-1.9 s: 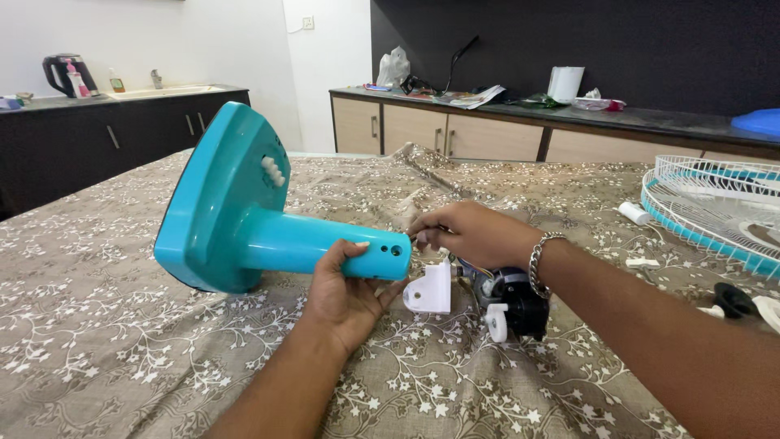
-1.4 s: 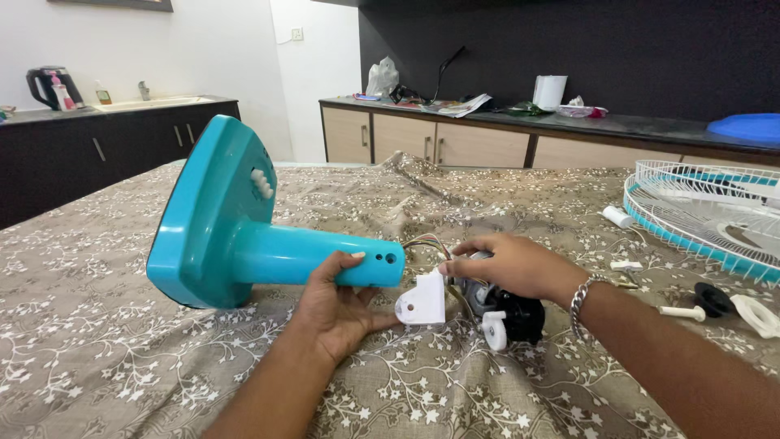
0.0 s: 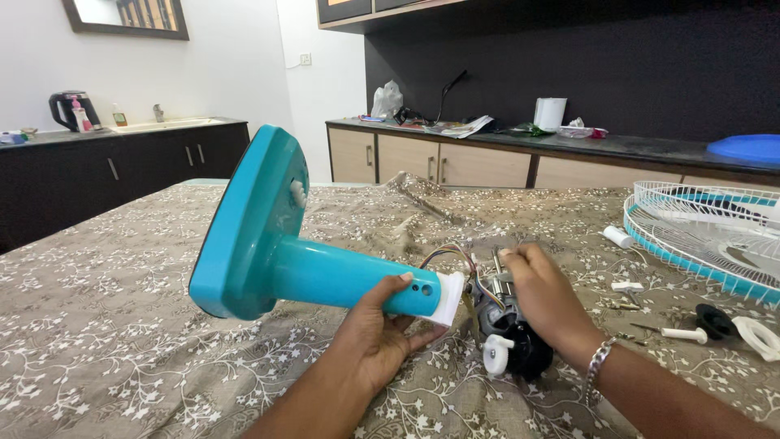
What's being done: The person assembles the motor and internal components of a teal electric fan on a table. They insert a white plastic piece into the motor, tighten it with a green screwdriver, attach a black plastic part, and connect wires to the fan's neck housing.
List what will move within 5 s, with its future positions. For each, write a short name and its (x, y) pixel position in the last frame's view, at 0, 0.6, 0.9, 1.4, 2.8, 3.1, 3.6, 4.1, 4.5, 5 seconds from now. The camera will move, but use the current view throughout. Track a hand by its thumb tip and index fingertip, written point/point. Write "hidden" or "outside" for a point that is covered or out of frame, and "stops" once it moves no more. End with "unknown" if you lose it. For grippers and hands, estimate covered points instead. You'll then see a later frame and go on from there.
white plastic neck bracket: (447, 299) (449, 290) (445, 294) (442, 295) (437, 291) (439, 294) (438, 299) (451, 279) stops
black and silver fan motor with wires: (512, 329) (514, 311) (511, 320) (509, 316) (497, 312) (502, 315) (502, 305) (510, 304) (513, 304) (503, 302)
left hand: (406, 277)/(405, 282) (408, 265)/(408, 270) (410, 265)/(407, 266) (405, 268)/(400, 273) (396, 263)/(401, 270) (394, 263)/(399, 270) (394, 265)/(401, 274) (465, 341)/(425, 336) (517, 352)/(487, 315) (492, 346)/(478, 306)
right hand: (505, 248)/(504, 263) (487, 251)/(486, 272) (495, 259)/(485, 270) (493, 254)/(493, 277) (479, 370)/(480, 275) (497, 364)/(498, 304) (490, 368)/(490, 314) (534, 303)/(541, 295) (549, 304)/(544, 318) (537, 314)/(527, 340)

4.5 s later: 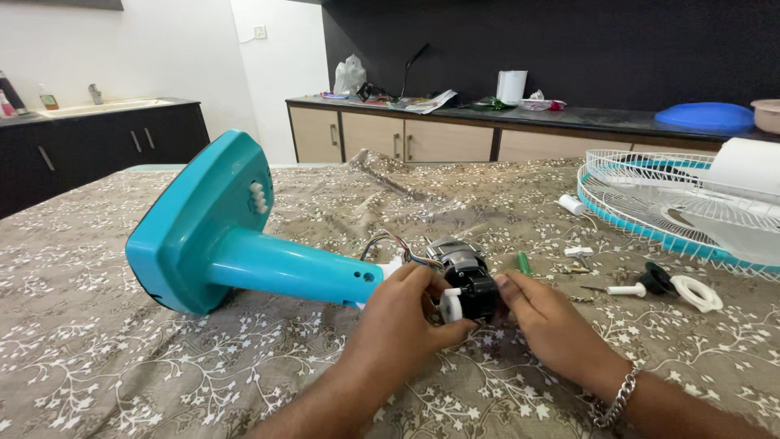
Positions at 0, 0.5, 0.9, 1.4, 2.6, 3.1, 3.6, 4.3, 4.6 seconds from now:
left hand: (469, 328)/(440, 295) (445, 324)/(431, 286) (446, 324)/(433, 279) (442, 332)/(422, 282) (348, 237)/(360, 256) (350, 242)/(357, 258) (355, 252)/(359, 259) (325, 243)/(356, 256) (342, 254)/(354, 262)
right hand: (499, 279)/(496, 293) (489, 289)/(480, 315) (489, 298)/(480, 304) (490, 294)/(483, 315) (483, 320)/(478, 303) (490, 233)/(487, 238) (426, 228)/(427, 230) (434, 223)/(439, 226) (441, 220)/(442, 229)

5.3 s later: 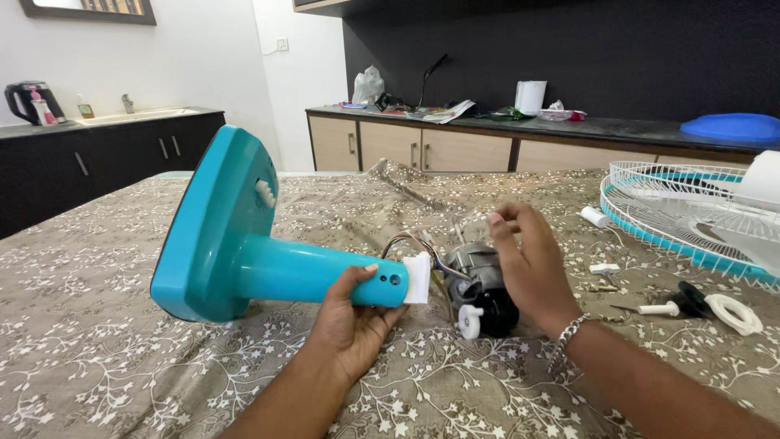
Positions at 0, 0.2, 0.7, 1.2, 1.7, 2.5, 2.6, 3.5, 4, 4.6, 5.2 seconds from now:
teal fan base with neck: (247, 250) (242, 252) (249, 247) (250, 243) (243, 250) (265, 240) stops
white plastic neck bracket: (417, 278) (415, 276) (414, 283) (419, 276) (417, 277) (418, 284) (418, 283) (417, 282) (415, 298) (416, 288) hidden
white wing screw: (604, 268) (604, 268) (604, 268) (600, 263) (479, 195) (417, 243) (418, 240) (417, 238) (387, 265) (388, 262) (382, 275)
left hand: (368, 267)/(376, 273) (366, 266)/(375, 271) (365, 269)/(383, 272) (371, 266)/(386, 273) (362, 267)/(379, 268) (375, 268)/(389, 273) stops
right hand: (490, 218)/(494, 219) (532, 227)/(542, 232) (637, 275)/(631, 264) (608, 266)/(594, 259) (481, 201)/(478, 199) (421, 251)/(425, 236) (421, 250)/(425, 236) (418, 249)/(421, 233) (395, 281)/(388, 270) (399, 285)/(388, 264) (389, 299)/(377, 273)

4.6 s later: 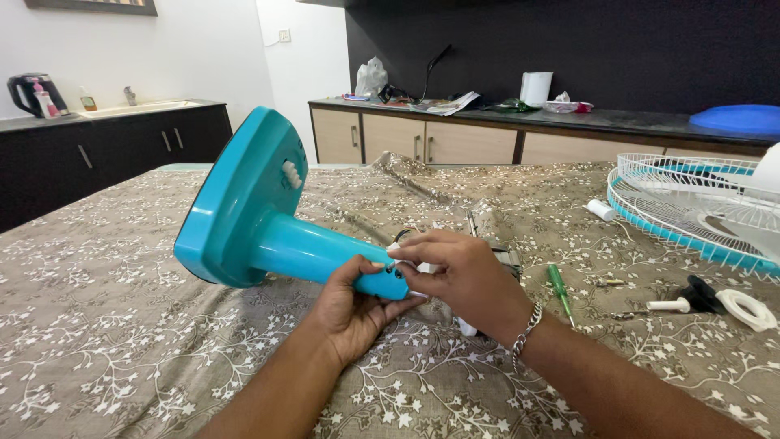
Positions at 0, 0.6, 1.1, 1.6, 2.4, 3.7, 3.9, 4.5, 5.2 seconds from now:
white plastic neck bracket: (420, 278) hidden hidden (416, 260) (418, 282) (416, 268) (419, 287) (420, 276) (421, 270)
left hand: (375, 263)/(395, 262) (373, 262)/(394, 260) (373, 261)/(394, 261) (356, 234)/(391, 251) (364, 245)/(394, 255) (369, 253)/(393, 256) (371, 252)/(395, 255) (364, 238)/(388, 244) (363, 240)/(389, 249)
right hand: (404, 274)/(393, 253) (394, 288)/(381, 262) (391, 282)/(402, 239) (385, 272)/(401, 222) (398, 263)/(412, 253) (388, 286)/(388, 247) (382, 278)/(409, 259) (406, 285)/(378, 256) (406, 284)/(396, 273)

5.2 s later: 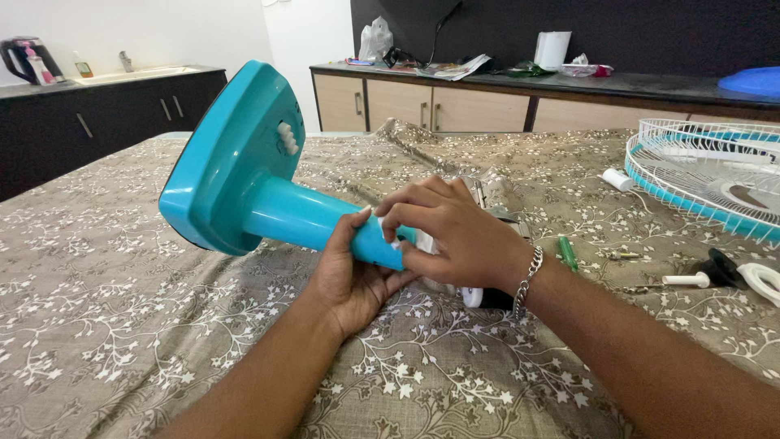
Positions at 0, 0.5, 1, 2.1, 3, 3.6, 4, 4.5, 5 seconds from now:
white plastic neck bracket: (425, 241) (424, 237) (422, 233) (423, 259) (425, 249) (424, 245) (423, 243) (422, 236) (421, 242)
black and silver fan motor with wires: (492, 290) (492, 290) (492, 290) (492, 290) (492, 290) (492, 290) (492, 290) (490, 268) (490, 274)
left hand: (363, 209)/(391, 219) (357, 206)/(391, 217) (360, 206)/(397, 212) (365, 210)/(399, 224) (363, 212)/(396, 225) (316, 204)/(393, 217) (327, 200)/(395, 219) (351, 206)/(387, 223) (360, 209)/(383, 224)
right hand: (408, 256)/(398, 244) (400, 244)/(376, 224) (386, 247)/(391, 209) (411, 249)/(374, 235) (413, 235)/(376, 231) (404, 248)/(377, 234) (389, 228)/(375, 206) (438, 204)/(439, 208) (431, 211)/(435, 210)

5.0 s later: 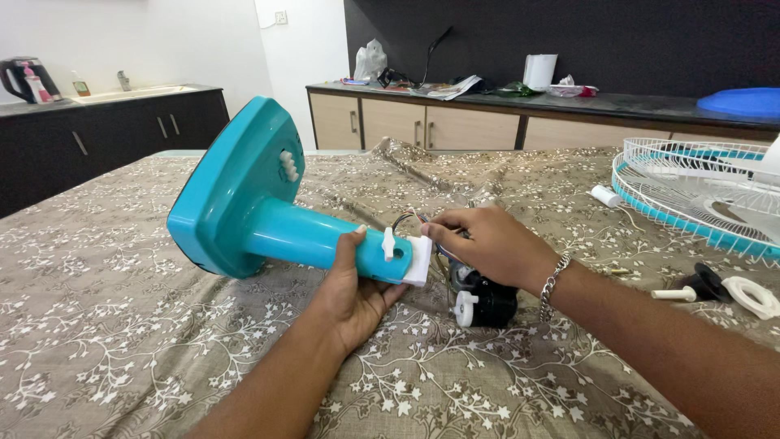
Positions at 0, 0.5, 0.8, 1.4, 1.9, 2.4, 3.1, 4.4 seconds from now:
black and silver fan motor with wires: (486, 294) (490, 296) (491, 296) (492, 296) (491, 296) (495, 294) (492, 266) (492, 266)
white wing screw: (389, 244) (384, 248) (384, 251) (388, 250) (388, 247) (389, 245) (391, 243) (391, 228)
small metal bolt: (614, 272) (614, 272) (614, 272) (614, 272) (614, 272) (614, 272) (621, 273) (394, 232)
left hand: (359, 230)/(381, 243) (360, 237)/(380, 245) (362, 242)/(383, 248) (366, 243)/(382, 246) (369, 240)/(385, 246) (369, 238)/(389, 245) (373, 238)/(389, 246) (389, 244)/(394, 222)
right hand: (428, 232)/(431, 230) (434, 231)/(438, 234) (435, 228)/(439, 233) (442, 230)/(442, 231) (441, 231)/(442, 230) (443, 223)/(446, 219) (627, 276)/(625, 270) (418, 231)/(407, 240)

